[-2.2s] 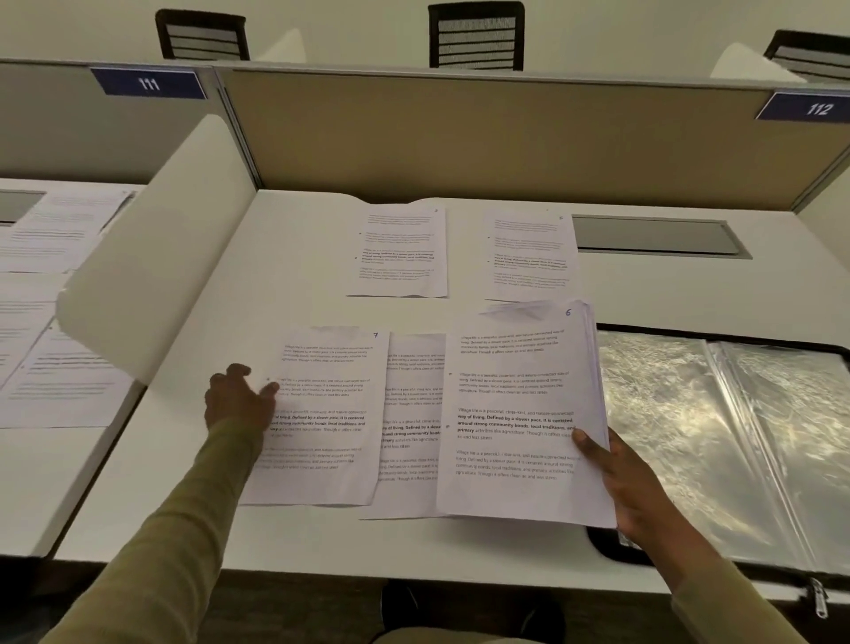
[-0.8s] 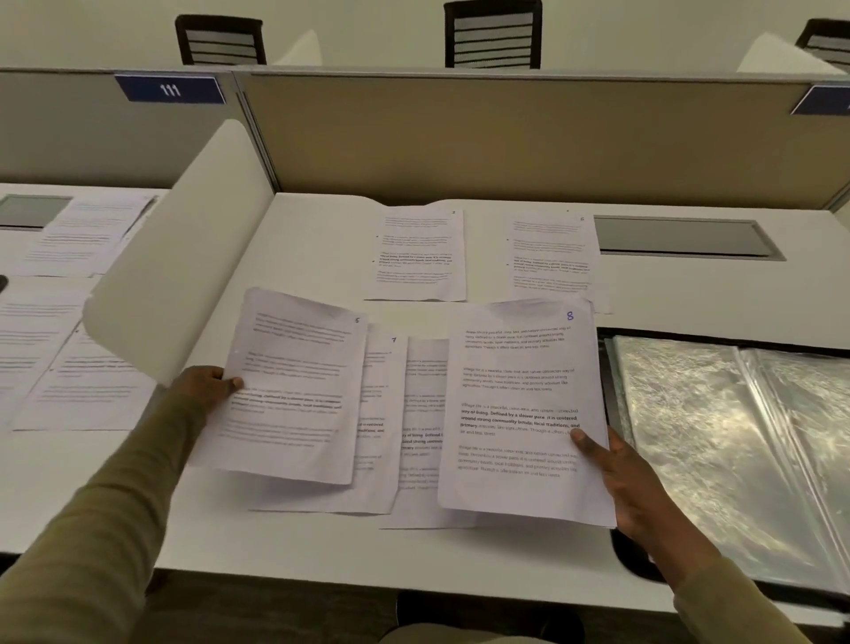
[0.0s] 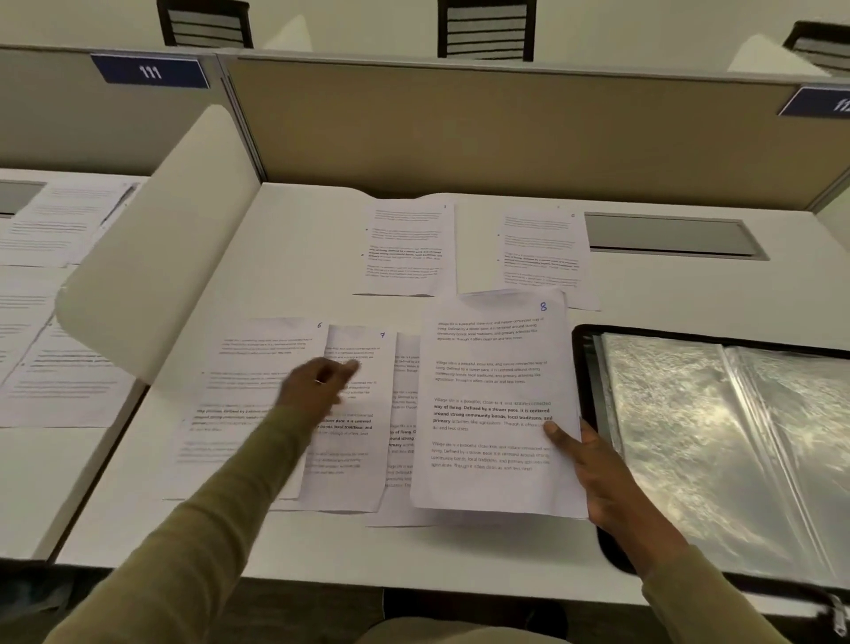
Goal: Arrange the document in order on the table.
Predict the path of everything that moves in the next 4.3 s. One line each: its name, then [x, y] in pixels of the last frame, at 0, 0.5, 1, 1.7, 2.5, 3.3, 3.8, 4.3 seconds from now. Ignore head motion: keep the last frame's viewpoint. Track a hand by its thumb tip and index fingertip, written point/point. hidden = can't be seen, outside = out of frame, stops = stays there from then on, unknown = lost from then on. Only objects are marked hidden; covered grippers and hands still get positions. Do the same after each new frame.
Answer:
printed sheet numbered 8: [497, 405] [524, 413] [445, 416] [447, 422] [452, 418] [423, 425] [436, 428] [436, 428]
printed sheet numbered 4: hidden hidden [580, 413] [622, 423] [639, 421] [621, 419] [614, 420] [607, 406]
left hand: [357, 364]/[348, 380] [448, 399]/[442, 413] [396, 407]/[390, 408] [464, 432]/[415, 400] [499, 471]/[459, 420] [517, 488]/[488, 447] [549, 423]/[526, 425] [532, 410]/[529, 422]
right hand: [540, 418]/[540, 406] [585, 430]/[579, 414] [626, 434]/[620, 418] [679, 448]/[675, 431] [701, 450]/[693, 433] [678, 446]/[673, 428] [667, 441]/[657, 424] [678, 426]/[660, 414]

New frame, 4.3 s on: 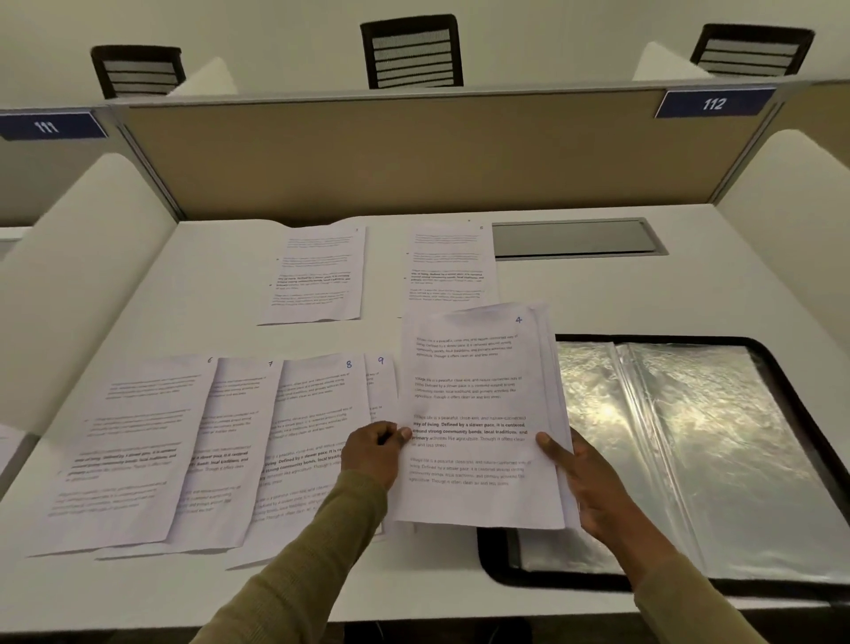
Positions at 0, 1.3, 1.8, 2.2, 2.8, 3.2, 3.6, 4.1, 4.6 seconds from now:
printed sheet numbered 4: [478, 416] [395, 264] [384, 245] stops
printed sheet numbered 1: hidden [463, 356] [471, 361] [415, 350] [289, 295] [232, 279] [213, 274] [185, 257] [185, 257]
printed sheet numbered 2: hidden hidden hidden hidden [392, 342] [349, 336] [344, 329] [335, 324] [317, 310]
left hand: [409, 427]/[407, 439] [352, 266]/[344, 271] [428, 332]/[411, 344] [375, 359]/[359, 378] [251, 312]/[253, 318] [196, 292]/[196, 298] [175, 282]/[158, 285] [289, 291]/[280, 310] [276, 295]/[273, 300]
right hand: [532, 430]/[532, 419] [507, 384]/[507, 377] [519, 390]/[520, 383] [475, 382]/[476, 372] [414, 360]/[415, 350] [390, 349]/[393, 344] [377, 336]/[387, 337] [373, 335]/[377, 330] [371, 328]/[375, 322]

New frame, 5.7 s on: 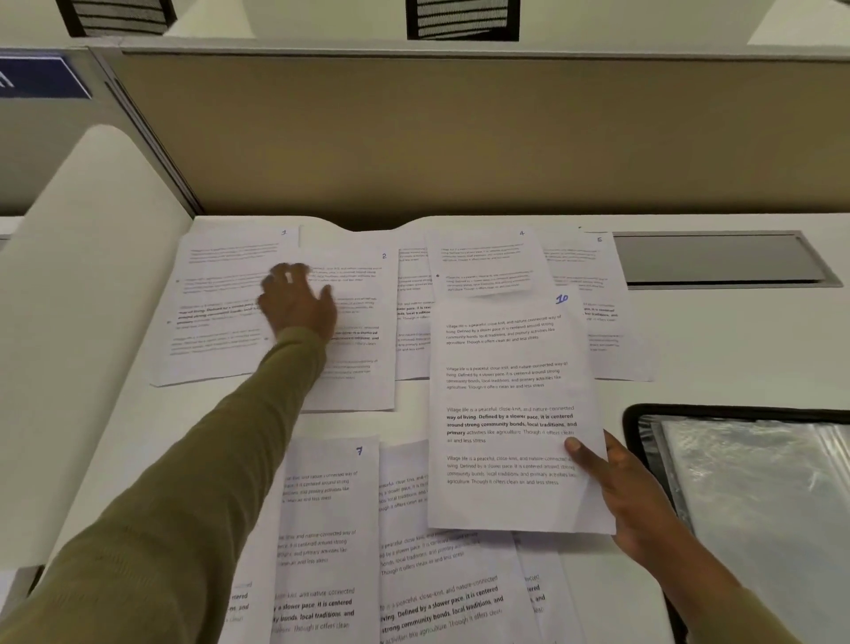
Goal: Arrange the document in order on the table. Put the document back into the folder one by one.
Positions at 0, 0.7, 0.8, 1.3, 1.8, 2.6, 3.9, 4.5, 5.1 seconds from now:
printed sheet numbered 4: [489, 268] [514, 284] [516, 282] [528, 296] stops
printed sheet numbered 10: [515, 412] [606, 433] [606, 436] [653, 435] [677, 449] [580, 554] [568, 552] stops
black zip folder with clear sleeves: [764, 524] [764, 524] [764, 524] [764, 524] [764, 524] [764, 524] [733, 482] [719, 480] [690, 483]
left hand: [327, 286]/[303, 273] [506, 339]/[479, 295] [508, 339]/[481, 296] [607, 320]/[583, 296] [641, 341]/[634, 295] [512, 483]/[496, 491] outside outside outside
right hand: [567, 439]/[562, 421] [661, 469]/[654, 454] [668, 479]/[659, 456] [721, 488]/[710, 463] [751, 504]/[738, 477] [668, 601]/[668, 580] outside outside outside

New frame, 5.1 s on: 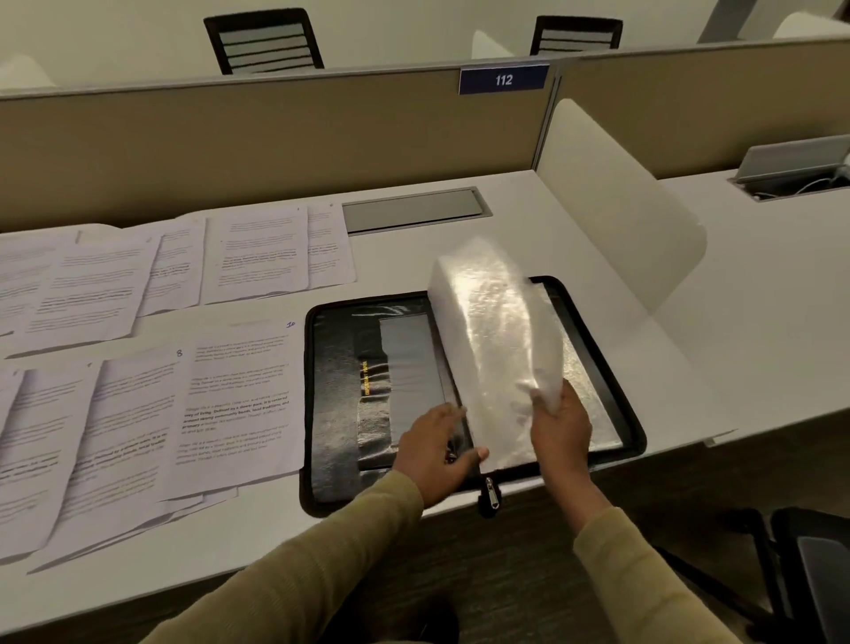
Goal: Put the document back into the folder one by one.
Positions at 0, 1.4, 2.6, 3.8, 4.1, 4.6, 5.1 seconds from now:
printed sheet numbered 1: [24, 276] [24, 276] [0, 288] outside [32, 237] [304, 328] [457, 331]
black zip folder with clear sleeves: [465, 392] [450, 406] stops
left hand: [487, 445]/[470, 404] [300, 382]/[284, 351] outside outside outside [243, 388]/[229, 371] [395, 369]/[395, 366]
right hand: [533, 390]/[538, 376] [350, 402]/[374, 359] [163, 389]/[193, 354] [122, 382]/[175, 338] [154, 379]/[209, 345] [350, 331]/[340, 344] [493, 319]/[491, 307]

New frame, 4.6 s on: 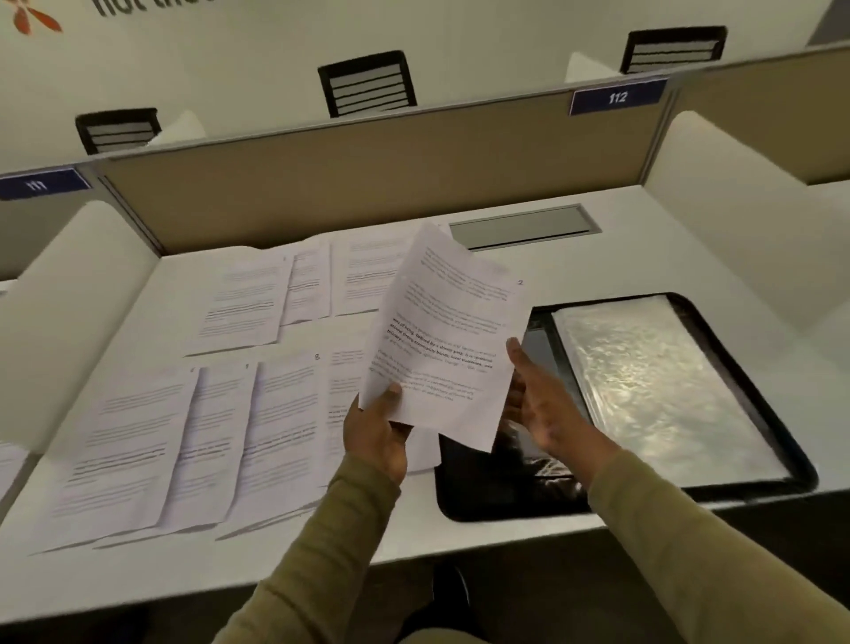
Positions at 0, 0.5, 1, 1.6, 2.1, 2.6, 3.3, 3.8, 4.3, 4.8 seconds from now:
printed sheet numbered 1: [445, 339] [627, 316] [714, 232] [768, 135] [740, 139] [729, 153] [697, 209] [679, 216] [668, 226] [664, 241]
left hand: [405, 391]/[390, 375] [533, 381]/[530, 379] [603, 332]/[594, 322] [614, 306]/[607, 305] [629, 303]/[628, 301] [643, 300]/[641, 297] [631, 302]/[620, 301] [583, 309]/[580, 307] [587, 304]/[586, 303] [604, 310]/[598, 306]
right hand: [504, 342]/[488, 355] [635, 336]/[631, 324] [725, 252]/[722, 244] [723, 188]/[728, 178] [686, 191]/[690, 184] [672, 211]/[678, 200] [657, 241]/[650, 234] [650, 249]/[638, 244] [646, 255]/[638, 251] [633, 274]/[622, 272]

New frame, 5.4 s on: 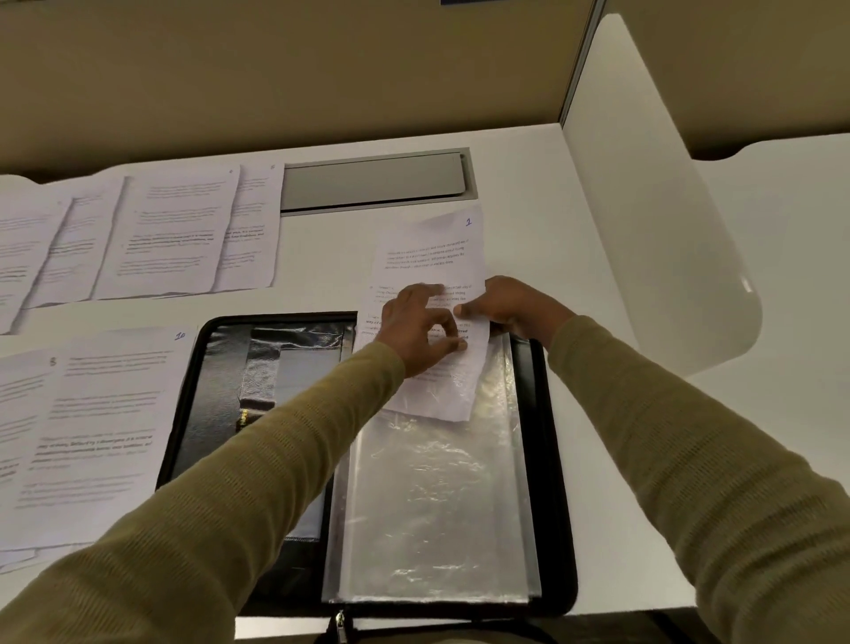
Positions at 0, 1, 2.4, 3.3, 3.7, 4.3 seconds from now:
printed sheet numbered 1: [425, 315] [429, 315] [431, 439] [432, 466] [429, 468] [292, 474]
left hand: [462, 340]/[451, 334] [479, 306]/[472, 294] [414, 320]/[419, 321] [442, 314]/[449, 321] [448, 313]/[440, 306] [309, 322]/[296, 315]
right hand: [456, 316]/[458, 307] [478, 292]/[474, 316] [491, 329]/[493, 311] [493, 328]/[489, 330] [486, 375]/[482, 378] [337, 347]/[316, 363]

